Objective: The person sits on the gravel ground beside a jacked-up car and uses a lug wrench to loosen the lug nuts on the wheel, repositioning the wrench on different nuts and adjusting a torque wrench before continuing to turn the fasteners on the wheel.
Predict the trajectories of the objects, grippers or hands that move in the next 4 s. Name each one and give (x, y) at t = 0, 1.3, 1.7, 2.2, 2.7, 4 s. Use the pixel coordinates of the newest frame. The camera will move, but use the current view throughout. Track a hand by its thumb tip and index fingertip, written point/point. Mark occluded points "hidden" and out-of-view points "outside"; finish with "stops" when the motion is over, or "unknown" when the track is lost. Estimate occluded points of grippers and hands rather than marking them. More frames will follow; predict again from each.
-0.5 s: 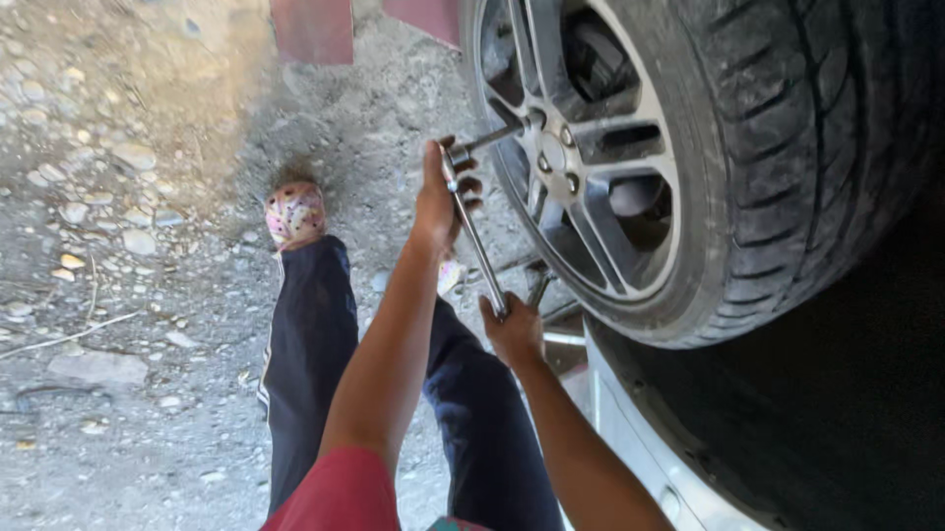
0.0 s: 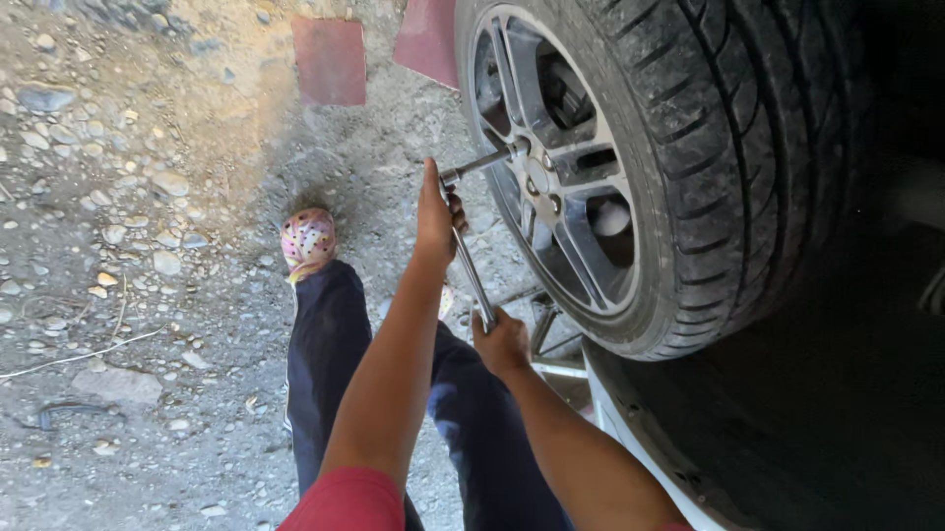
long metal torque wrench with socket extension: (480, 295) (468, 340) (482, 354) (508, 355) (559, 340) (509, 307)
left hand: (424, 153)/(451, 182) (501, 165)/(486, 160) (535, 174)/(524, 163) (546, 170)/(535, 167) (545, 164)/(524, 161) (486, 204)/(502, 249)
right hand: (473, 314)/(485, 321) (456, 349)/(471, 357) (474, 373)/(490, 387) (510, 383)/(519, 390) (586, 346)/(555, 358) (497, 331)/(529, 340)

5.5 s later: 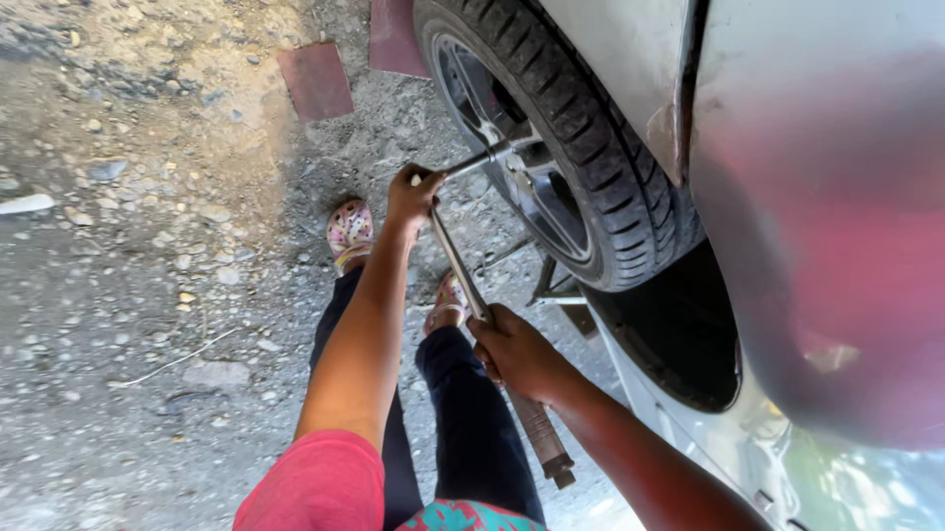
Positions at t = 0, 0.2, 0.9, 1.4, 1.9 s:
long metal torque wrench with socket extension: (475, 299) (485, 303) (516, 303) (518, 307) (502, 293)
right hand: (474, 325)/(479, 339) (486, 334)/(488, 340) (521, 325)/(534, 326) (515, 329)/(537, 322) (497, 303)/(511, 313)

